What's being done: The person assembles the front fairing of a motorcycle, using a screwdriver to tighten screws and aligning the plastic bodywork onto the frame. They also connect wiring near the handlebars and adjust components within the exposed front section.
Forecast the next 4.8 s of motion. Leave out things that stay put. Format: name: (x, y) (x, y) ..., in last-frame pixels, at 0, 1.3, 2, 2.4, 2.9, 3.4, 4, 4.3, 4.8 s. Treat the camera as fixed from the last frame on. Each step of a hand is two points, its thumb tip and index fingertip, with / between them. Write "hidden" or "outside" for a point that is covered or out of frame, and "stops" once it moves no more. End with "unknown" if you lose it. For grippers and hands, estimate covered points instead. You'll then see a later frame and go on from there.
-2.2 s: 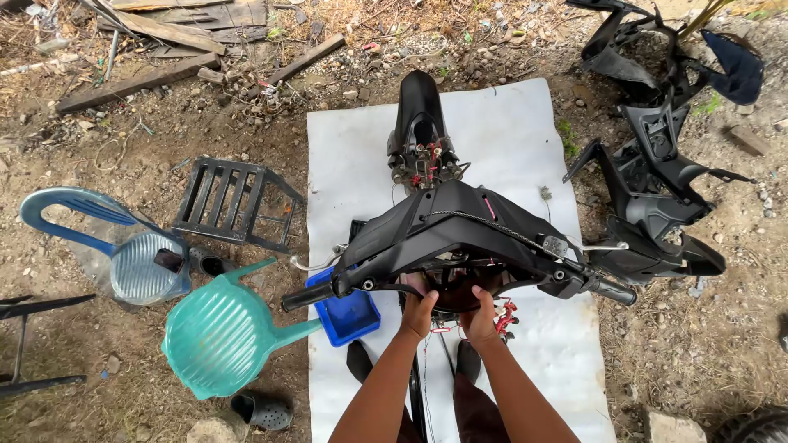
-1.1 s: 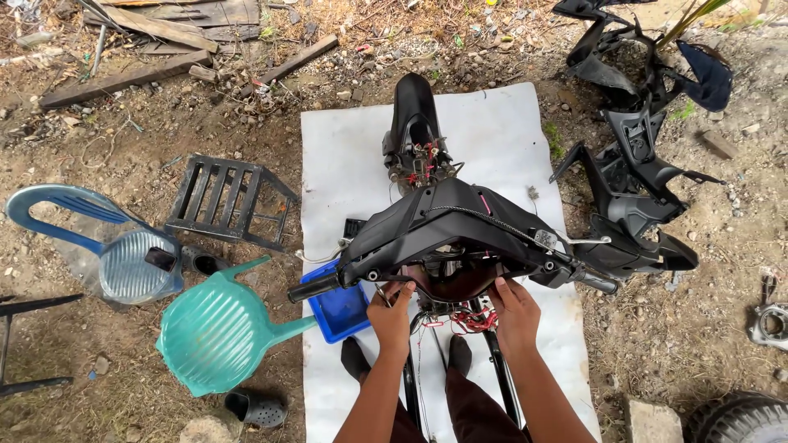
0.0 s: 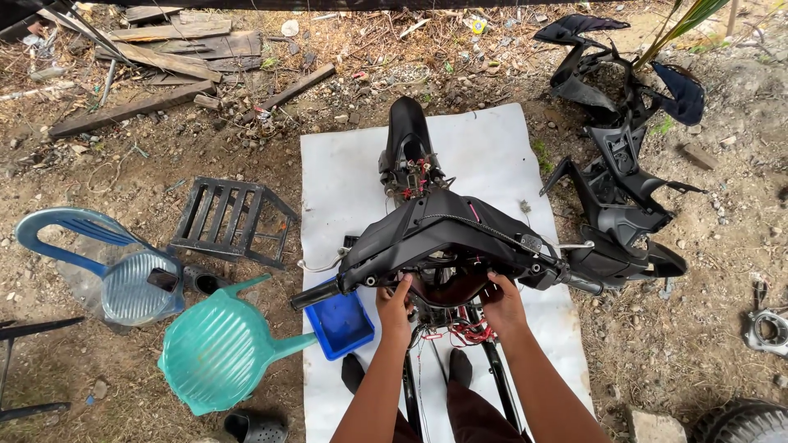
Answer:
black handlebar fairing assembly: (446, 236) (442, 231) (443, 232) (446, 234) (446, 234) (446, 229) (437, 258) stops
metal socket screwdriver: hidden hidden hidden hidden hidden (381, 322) (374, 337) (343, 337) (364, 366)
left hand: (408, 278)/(398, 278) (393, 285)/(391, 269) (400, 281)/(391, 272) (402, 280)/(396, 278) (403, 279)/(396, 277) (393, 320)/(395, 312) (360, 309)/(383, 313) (326, 303)/(351, 309) (349, 334)/(366, 336)
right hand: (493, 275)/(495, 273) (496, 272)/(491, 263) (497, 274)/(491, 263) (496, 274)/(492, 264) (495, 271)/(491, 264) (495, 265)/(490, 264) (410, 389)/(398, 339) (336, 392)/(342, 367) (361, 391)/(364, 393)

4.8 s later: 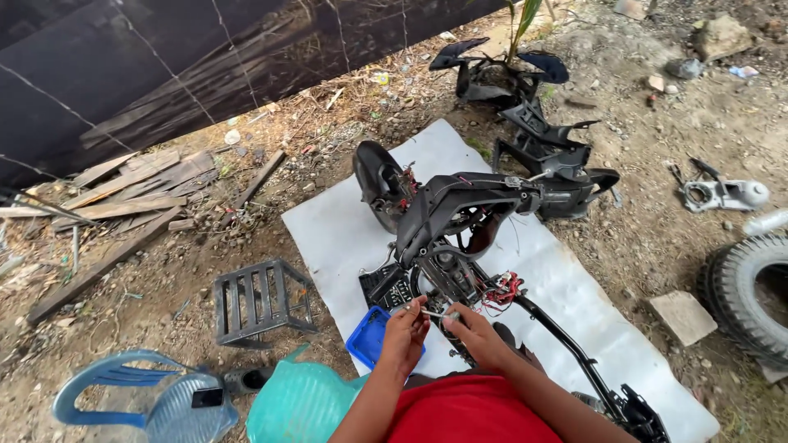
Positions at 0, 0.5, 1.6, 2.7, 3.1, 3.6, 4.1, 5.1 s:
black handlebar fairing assembly: (453, 207) (453, 207) (445, 181) (436, 195) (432, 198) (431, 198) (427, 193) (423, 204)
metal socket screwdriver: (437, 314) (439, 306) (493, 145) (457, 176) (438, 160) (424, 180) (425, 173) (417, 189)
left hand: (413, 302)/(425, 300) (424, 301)/(424, 290) (402, 217)/(374, 214) (404, 218)/(374, 215) (405, 219)/(376, 216) (409, 214)/(380, 212) stops
right hand: (446, 322)/(448, 326) (459, 315)/(454, 325) (487, 171)/(482, 148) (461, 190)/(458, 172) (436, 183)/(446, 173) (425, 186)/(433, 184) (426, 178)/(434, 182) (421, 195)/(427, 192)

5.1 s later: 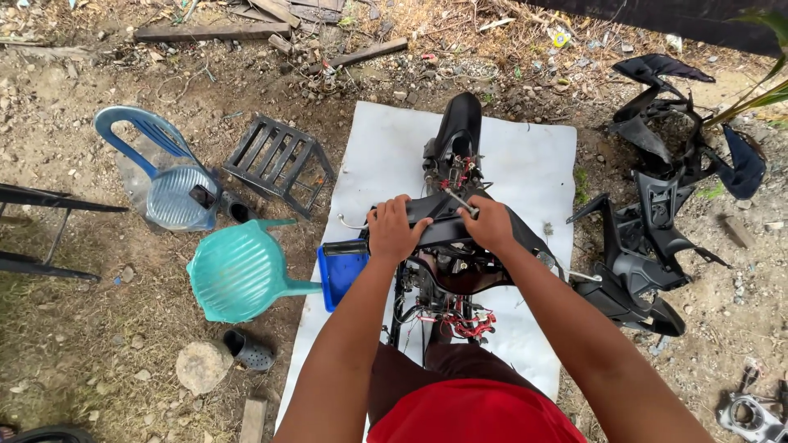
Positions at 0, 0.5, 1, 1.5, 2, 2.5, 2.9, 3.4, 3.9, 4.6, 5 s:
black handlebar fairing assembly: (446, 226) (463, 226) (465, 229) (466, 226) (468, 226) (470, 225) (470, 225) (478, 226) (482, 225) (478, 225) (473, 224)
metal socket screwdriver: (461, 202) (511, 226) (533, 243) (526, 237) (536, 247) (565, 269) stops
right hand: (459, 210)/(468, 212) (504, 237)/(509, 237) (527, 256)/(527, 252) (523, 251)/(521, 245) (532, 257)/(531, 252) (552, 282)/(559, 270) (552, 283)/(560, 272) (550, 277)/(557, 266) (555, 276)/(561, 269) (556, 273)/(557, 267) (558, 268)/(558, 267)

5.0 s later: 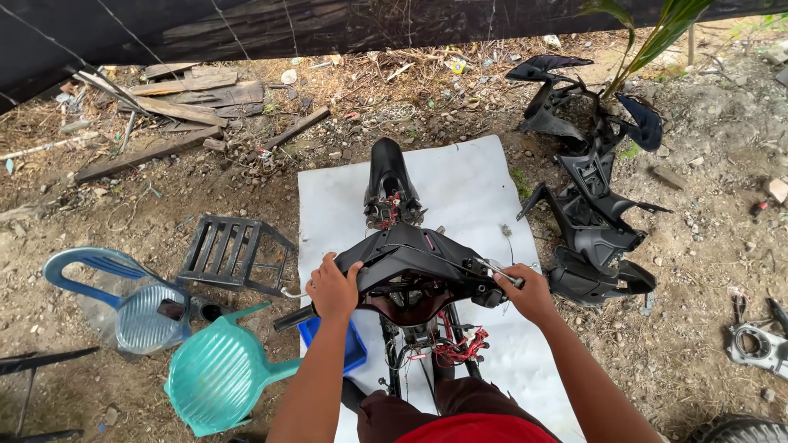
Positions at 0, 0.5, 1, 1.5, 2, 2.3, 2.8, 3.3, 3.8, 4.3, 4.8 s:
metal socket screwdriver: (502, 273) (502, 259) (493, 260) (492, 257) (491, 260) (494, 260) (458, 243) (444, 245) (446, 245) (448, 247) (464, 292)
right hand: (497, 277)/(499, 276) (496, 274)/(499, 266) (492, 266)/(499, 263) (493, 264)/(497, 260) (491, 267)/(496, 263) (492, 270)/(497, 263) (448, 266)/(464, 244) (446, 264)/(448, 242) (445, 262)/(448, 245) (445, 264)/(449, 255) (473, 285)/(475, 293)

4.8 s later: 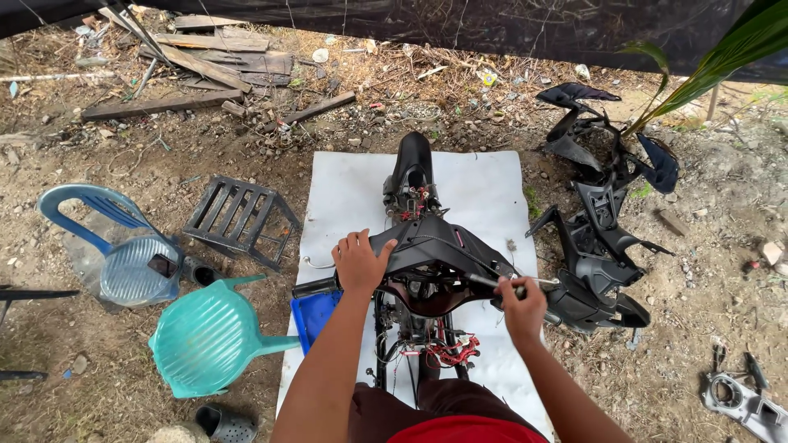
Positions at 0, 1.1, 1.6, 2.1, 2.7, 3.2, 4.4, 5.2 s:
metal socket screwdriver: (492, 284) (447, 272) (445, 271) (448, 270) (453, 275) (454, 278) (469, 292) (473, 299)
left hand: (393, 242)/(364, 232) (391, 261)/(379, 241) (390, 264)/(380, 243) (388, 263)/(378, 242) (389, 261)/(379, 243) (389, 259)/(379, 242) (454, 262)/(455, 259) (452, 264)/(451, 267)
right hand: (503, 279)/(504, 288) (461, 270)/(467, 275) (456, 267)/(458, 275) (462, 268)/(463, 275) (457, 267)/(463, 278) (455, 270)/(462, 278) (468, 294)/(463, 283) (477, 300)/(468, 293)

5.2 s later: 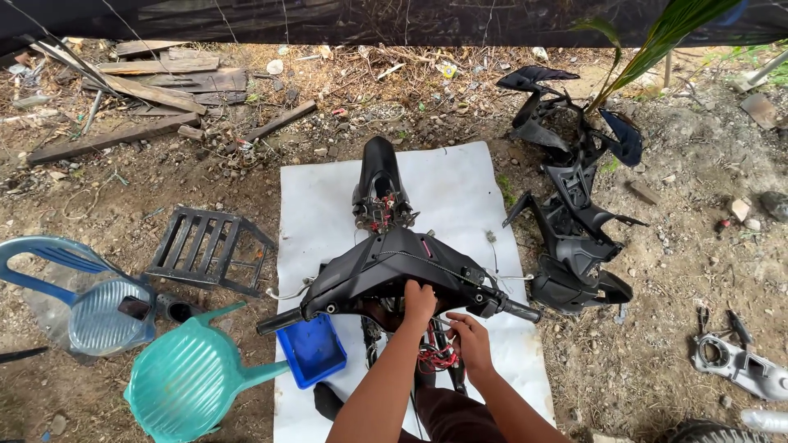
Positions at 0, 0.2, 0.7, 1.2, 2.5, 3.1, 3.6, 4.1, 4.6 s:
metal socket screwdriver: (451, 322) (452, 321) (447, 300) (443, 291) (446, 306) (454, 275) (448, 265) (448, 270) (442, 257)
left hand: (428, 284)/(428, 286) (429, 283)/(430, 285) (429, 282)/(435, 285) (430, 282)/(438, 283) (416, 303)/(425, 324) (413, 306)/(417, 307) (422, 309)/(426, 310) (407, 295)/(401, 290) (360, 273)/(330, 252)
right hand: (455, 323)/(445, 316) (456, 322)/(447, 316) (442, 303)/(453, 304) (440, 289)/(453, 294) (445, 311)/(448, 306) (441, 251)/(452, 255) (435, 244)/(442, 244) (435, 245)/(439, 251) (439, 239)/(449, 238)

